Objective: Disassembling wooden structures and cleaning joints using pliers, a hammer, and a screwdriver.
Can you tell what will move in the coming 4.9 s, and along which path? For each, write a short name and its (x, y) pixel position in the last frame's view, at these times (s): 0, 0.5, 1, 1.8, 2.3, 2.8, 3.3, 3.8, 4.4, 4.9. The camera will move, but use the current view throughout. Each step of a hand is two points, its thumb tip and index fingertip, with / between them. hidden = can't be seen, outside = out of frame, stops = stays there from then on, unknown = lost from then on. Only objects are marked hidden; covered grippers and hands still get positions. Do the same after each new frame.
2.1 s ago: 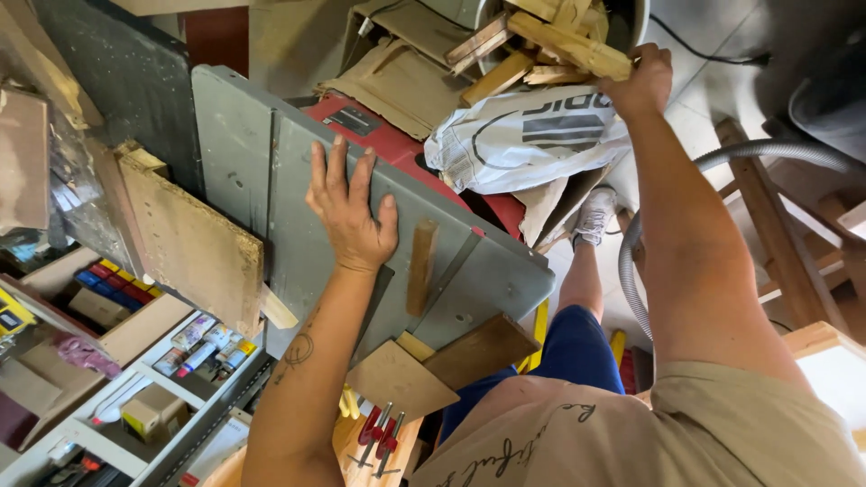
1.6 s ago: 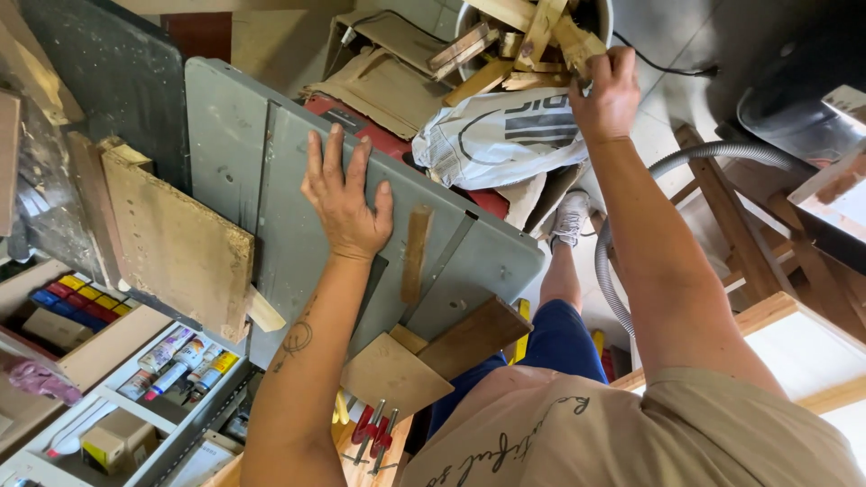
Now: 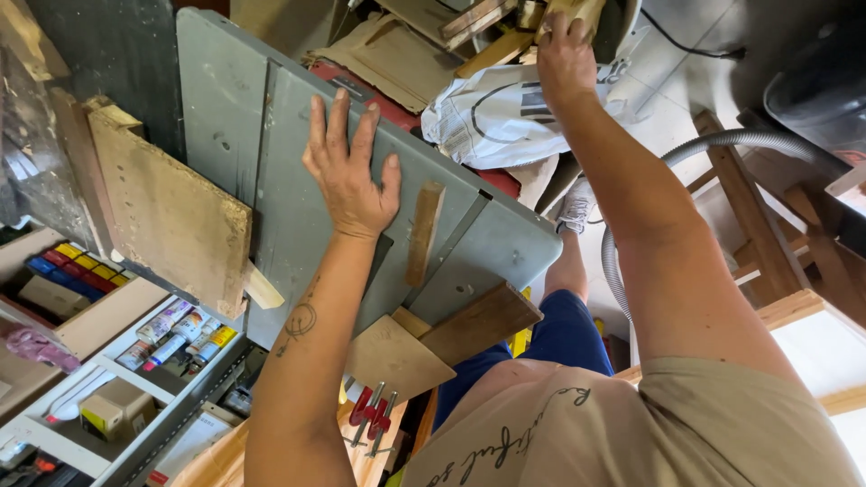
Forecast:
pale scrap wood piece: (578, 16) (544, 30) (544, 30) hidden hidden hidden hidden hidden hidden hidden
right hand: (568, 70)/(548, 37) (587, 122)/(586, 119) (601, 231)/(604, 227) (430, 405)/(444, 421) (386, 435)/(408, 441) (363, 411)/(376, 410) (302, 405)/(305, 396) (335, 314)/(344, 304) (396, 252)/(393, 249) (394, 245)/(392, 243)

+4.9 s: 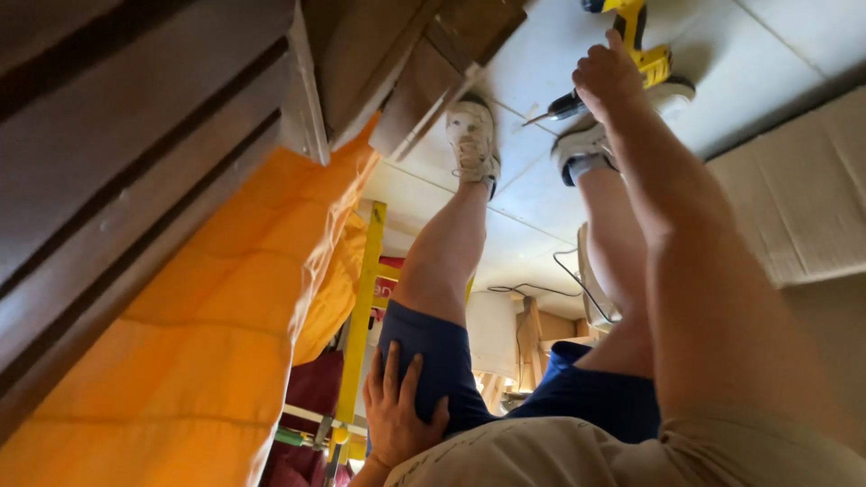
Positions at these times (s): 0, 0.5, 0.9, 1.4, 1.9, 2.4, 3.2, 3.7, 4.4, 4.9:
yellow cordless drill: (633, 57) (575, 363) outside hidden hidden hidden hidden hidden hidden hidden
left hand: (444, 400)/(419, 358) (548, 375)/(534, 322) outside unknown
right hand: (596, 113)/(590, 88) (574, 299)/(543, 291) outside unknown

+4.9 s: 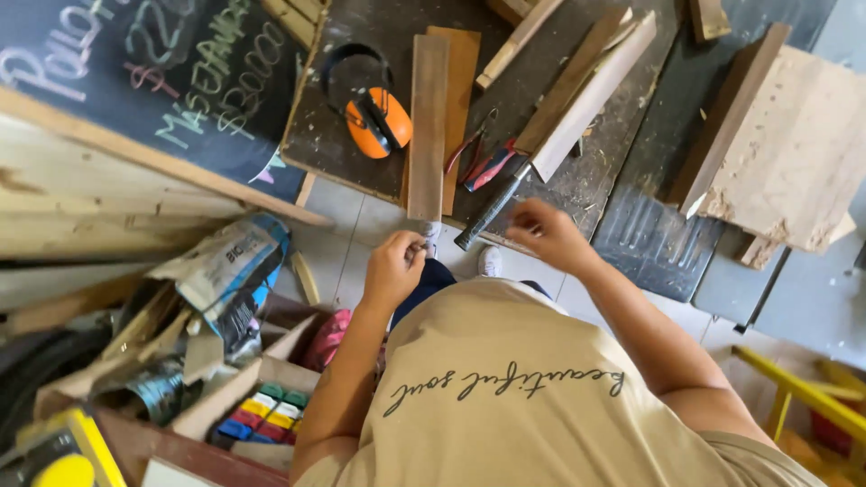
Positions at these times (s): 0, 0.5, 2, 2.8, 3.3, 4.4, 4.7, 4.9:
bunch of brown wooden slats: (586, 92) (583, 76) (429, 99) (432, 115) stops
slatted wooden frame: (514, 20) (514, 20) (514, 20) outside outside (703, 166) (669, 101) (655, 88)
left hand: (421, 251)/(420, 241) (417, 201)/(423, 187) (358, 61)/(354, 54) outside (362, 11)/(346, 13) outside/(495, 21) outside outside
right hand: (508, 233)/(512, 214) (532, 129)/(550, 155) (431, 179)/(463, 174) (513, 44)/(531, 41) (571, 132)/(579, 133) (717, 230)/(800, 217) (815, 141)/(818, 160) (825, 142)/(825, 161)

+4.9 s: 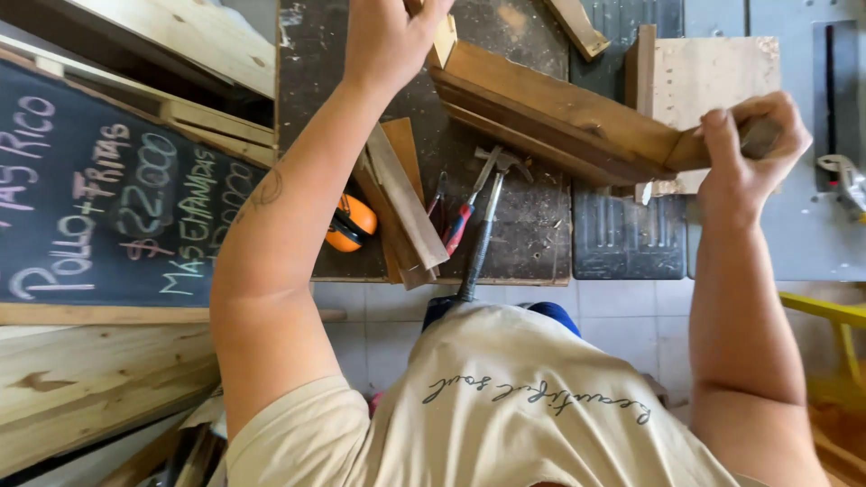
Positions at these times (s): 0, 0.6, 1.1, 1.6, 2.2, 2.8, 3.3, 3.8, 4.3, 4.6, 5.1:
slatted wooden frame: (555, 119) (594, 105) (591, 123) (619, 138) (649, 156) (619, 154) (622, 143) (641, 147) (689, 157) (702, 160) (775, 179)
red-handled chisel: (467, 210) (467, 210) (469, 198) (437, 178) (442, 194) (452, 178) (453, 193) (443, 154) (552, 174) (633, 101) (601, 81)
left hand: outside/(442, 2) (529, 76)/(521, 76) (489, 233)/(476, 215) (462, 205)/(451, 198) (487, 227)/(476, 222) (456, 214)/(446, 197) (456, 206)/(439, 207) (445, 179)/(431, 172) (523, 221)/(536, 186) (578, 113)/(591, 150) (699, 52)/(686, 22)
right hand: (713, 111)/(722, 124) (714, 108)/(735, 121) (759, 102)/(772, 111) (845, 136)/outside outside (752, 174)/(803, 115) (621, 155)/(672, 128) (624, 162)/(665, 124) (616, 168)/(655, 136) (613, 168)/(656, 139) (625, 153)/(648, 144)

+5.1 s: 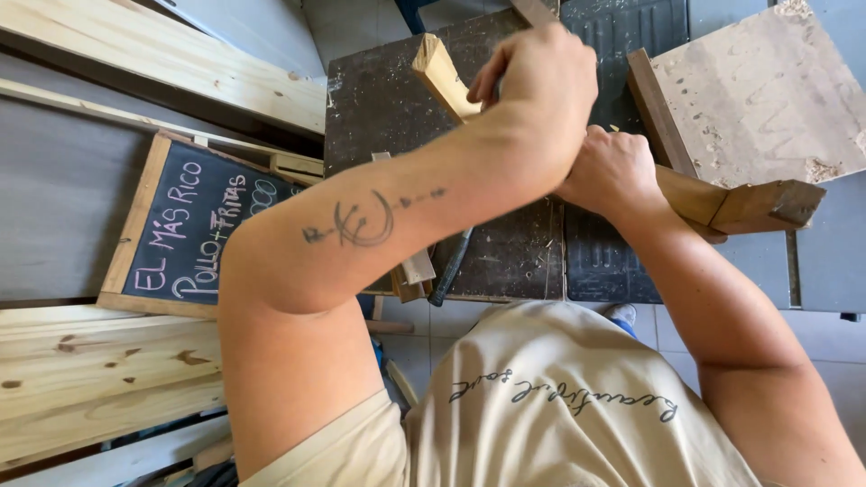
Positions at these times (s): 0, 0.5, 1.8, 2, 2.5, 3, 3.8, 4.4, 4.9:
slatted wooden frame: (663, 189) (571, 161) (569, 161) (567, 159) (577, 168) (568, 169) (570, 166) (564, 173) (565, 174)
red-handled chisel: (453, 119) (439, 106) (378, 143) (382, 139) (389, 135) (386, 116) (380, 53) (357, 127) (338, 79)
left hand: (517, 87)/(500, 65) (414, 111)/(398, 112) (352, 157)/(340, 156) (362, 147)/(345, 151) (362, 166)/(372, 137) (341, 72)/(365, 101) (304, 24)/(342, 50) (304, 84)/(338, 117) (266, 62)/(315, 101)
right hand: (551, 171)/(581, 160) (542, 183)/(582, 149) (554, 181)/(590, 145) (551, 175)/(594, 146) (536, 175)/(587, 139) (523, 165)/(561, 137) (535, 168)/(573, 135) (526, 173)/(567, 147) (534, 185)/(568, 151)

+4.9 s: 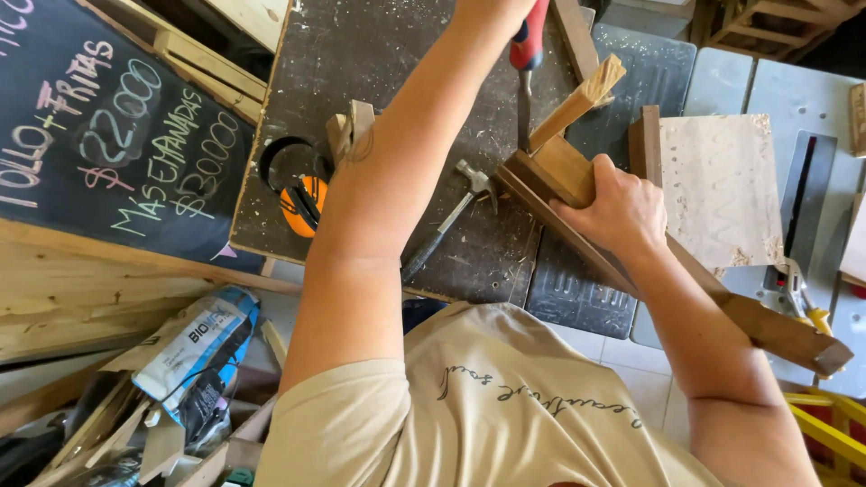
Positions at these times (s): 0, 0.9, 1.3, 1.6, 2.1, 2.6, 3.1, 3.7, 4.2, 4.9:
slatted wooden frame: (589, 214) (590, 198) (586, 201) (586, 206) (579, 203) (563, 192) (566, 180) (586, 200) (575, 204) (569, 189)
red-handled chisel: (526, 57) (365, 129) (364, 114) (371, 105) (384, 122) (366, 101) (363, 95) (356, 56) (415, 51) (368, 98)
left hand: outside/(481, 73) (281, 77)/(308, 114) (297, 70)/(319, 106) (313, 57)/(331, 96) (298, 83)/(321, 105) (304, 85)/(327, 117) (319, 96)/(339, 122) (339, 12)/(356, 53) outside/(441, 22) (389, 62)/(390, 100)
right hand: (554, 214)/(596, 191) (576, 220)/(609, 189) (567, 235)/(589, 179) (566, 240)/(596, 186) (557, 233)/(578, 179) (543, 211)/(571, 157) (551, 205)/(592, 158) (558, 216)/(605, 191) (551, 218)/(592, 173) (534, 205)/(589, 193)

